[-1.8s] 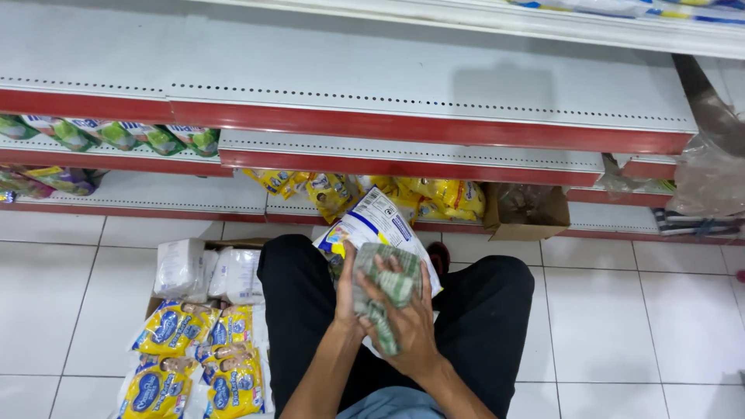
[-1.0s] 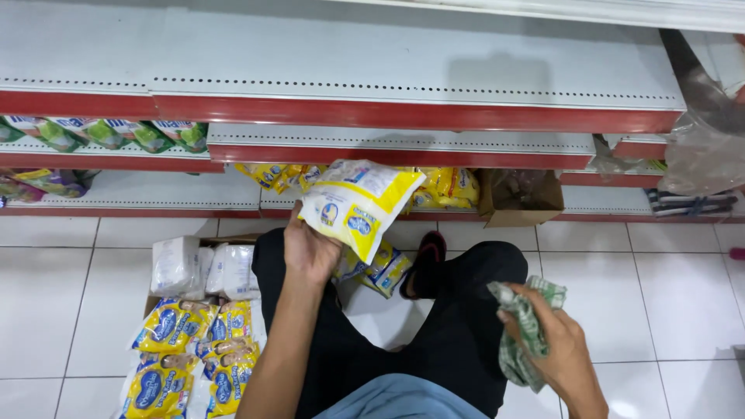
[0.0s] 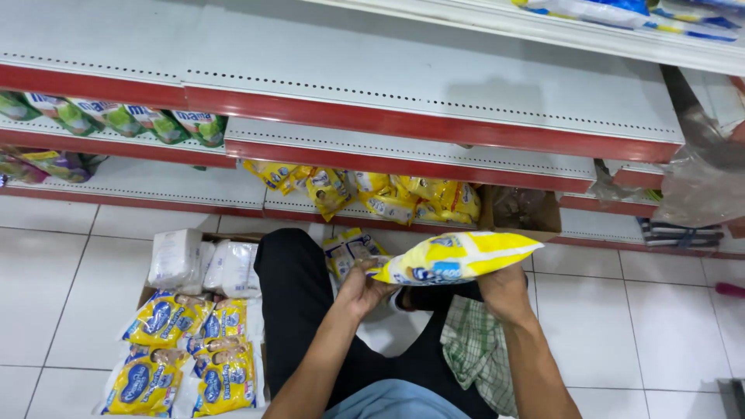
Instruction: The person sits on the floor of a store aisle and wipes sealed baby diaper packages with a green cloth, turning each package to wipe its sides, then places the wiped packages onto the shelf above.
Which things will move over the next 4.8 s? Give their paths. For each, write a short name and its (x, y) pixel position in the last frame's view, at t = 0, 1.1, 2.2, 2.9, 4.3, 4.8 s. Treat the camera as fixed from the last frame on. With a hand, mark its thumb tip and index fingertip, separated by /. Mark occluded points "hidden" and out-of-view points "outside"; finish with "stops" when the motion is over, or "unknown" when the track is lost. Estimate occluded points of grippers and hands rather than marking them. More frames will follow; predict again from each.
strip of yellow and blue XL diaper packs: (454, 258) (433, 257) (507, 256) (422, 276) (437, 234) (443, 236)
left hand: (371, 256)/(390, 259) (428, 235)/(433, 237) (359, 271)/(395, 276) (385, 249)/(396, 229) (429, 256)/(395, 203) (433, 240)/(391, 183)
right hand: (468, 264)/(473, 242) (467, 232)/(453, 229) (544, 248)/(537, 222) (430, 244)/(441, 219) (449, 221)/(471, 199) (454, 249)/(464, 210)

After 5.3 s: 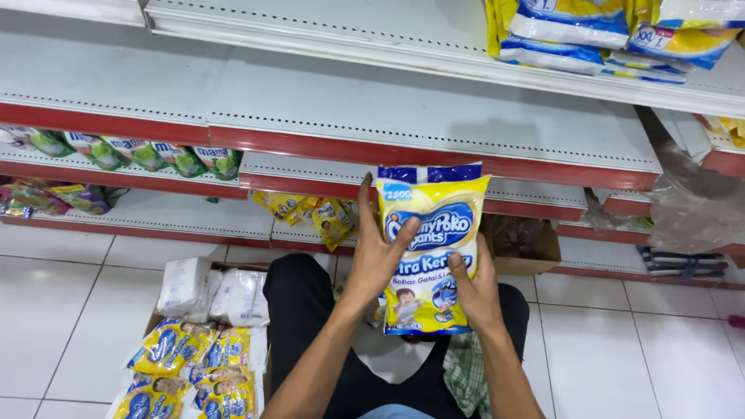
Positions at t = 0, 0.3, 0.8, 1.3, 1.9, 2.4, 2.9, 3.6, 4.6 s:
strip of yellow and blue XL diaper packs: (428, 253) (426, 255) (451, 225) (483, 216) (439, 294) (425, 291) (519, 277) (455, 248) (531, 262)
left hand: (416, 218)/(367, 179) (401, 198)/(381, 172) (420, 262)/(406, 232) (350, 289)/(378, 294) (356, 237)/(379, 231) (348, 224)/(387, 214) (391, 270)/(362, 226) (410, 276)/(392, 233) (346, 291)/(385, 307)
right hand: (453, 250)/(454, 234) (448, 258)/(450, 229) (483, 231)/(470, 219) (497, 228)/(491, 211) (478, 282)/(465, 270) (457, 287)/(445, 274) (492, 277)/(475, 257) (488, 258)/(477, 236) (479, 256)/(457, 238)

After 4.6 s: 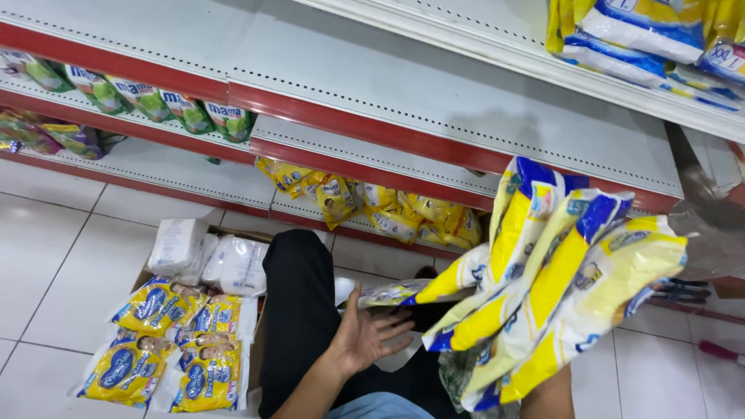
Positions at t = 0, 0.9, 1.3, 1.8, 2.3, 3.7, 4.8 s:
strip of yellow and blue XL diaper packs: (556, 285) (443, 284) (448, 264) (476, 316) (561, 229) (505, 49) outside
left hand: (360, 287)/(396, 307) (394, 274)/(397, 253) (393, 272)/(415, 259) (415, 304)/(432, 278) (467, 213)/(495, 164) (426, 89)/(466, 71) outside
right hand: (504, 271)/(479, 248) (471, 268)/(484, 224) (408, 358)/(421, 286) (460, 386)/(487, 294) (532, 318)/(597, 190) (509, 14)/outside (492, 7)/outside

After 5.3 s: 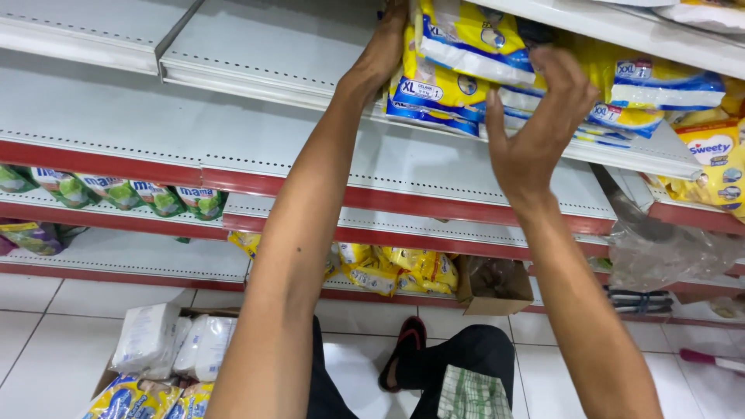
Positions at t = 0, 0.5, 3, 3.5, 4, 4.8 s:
green checked cloth: (471, 395) (471, 395) (471, 395) (482, 373) (498, 339) (444, 307)
strip of yellow and blue XL diaper packs: (456, 64) (464, 56) hidden hidden (497, 83) (497, 83)
strip of yellow and white M diaper packs: hidden hidden outside (88, 346) (342, 266) (410, 338)
left hand: outside/(418, 0) outside/(430, 9) outside (96, 380)/(86, 361) (304, 289)/(322, 262) (418, 345)/(410, 316)
right hand: (485, 106)/(507, 73) (439, 127)/(444, 114) unknown

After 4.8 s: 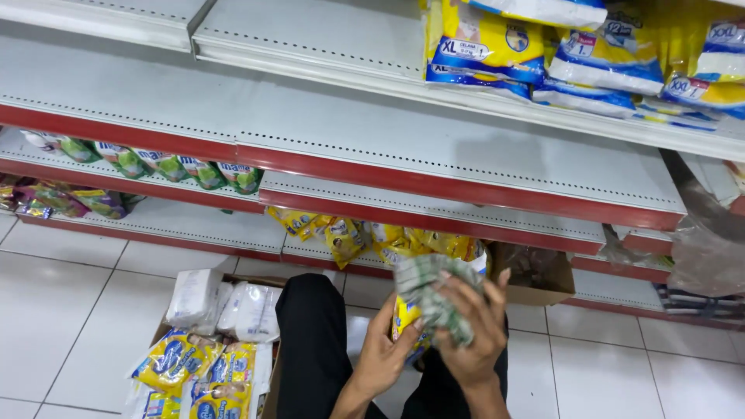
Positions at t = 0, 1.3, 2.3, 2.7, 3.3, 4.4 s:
green checked cloth: (436, 293) (459, 250) (419, 233) (357, 279) (373, 259) (461, 304)
strip of yellow and white M diaper packs: (410, 320) (411, 307) (393, 294) (411, 276) (414, 274) (400, 312)
left hand: (417, 328)/(412, 299) (409, 313)/(420, 298) (363, 289)/(412, 269) (378, 303)/(401, 284) (376, 297)/(413, 287) (340, 273)/(397, 263)
right hand: (430, 329)/(435, 291) (451, 278)/(450, 239) (407, 263)/(410, 231) (358, 318)/(361, 265) (369, 308)/(370, 260) (447, 302)/(443, 295)

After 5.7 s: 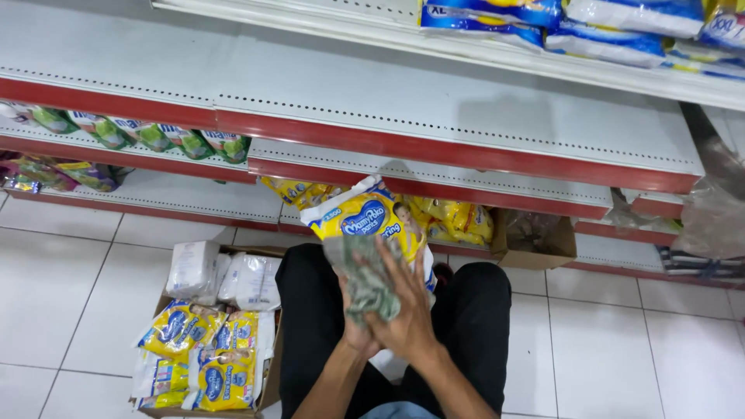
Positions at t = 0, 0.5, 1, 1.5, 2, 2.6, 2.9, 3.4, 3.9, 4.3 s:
green checked cloth: (363, 277) (438, 278) (459, 255) (350, 301) (392, 269) (403, 293) (414, 281) (494, 297) (491, 285) (433, 262)
strip of yellow and white M diaper packs: (370, 233) (367, 277) (384, 289) (385, 266) (368, 280) (364, 269) (371, 273) (436, 291) (413, 272) (401, 308)
left hand: (345, 275)/(377, 252) (299, 250)/(350, 228) (351, 276)/(387, 263) (336, 297)/(372, 263) (357, 299)/(376, 269) (309, 264)/(367, 239) (346, 264)/(380, 257) (355, 277)/(362, 271) (408, 289)/(410, 269) (406, 309)/(410, 295)
right hand: (355, 311)/(360, 261) (419, 284)/(418, 260) (421, 280)/(434, 256) (359, 325)/(364, 268) (378, 301)/(383, 263) (373, 322)/(380, 286) (390, 313)/(400, 274) (485, 281)/(479, 268) (501, 277)/(485, 265) (404, 291)/(408, 262)

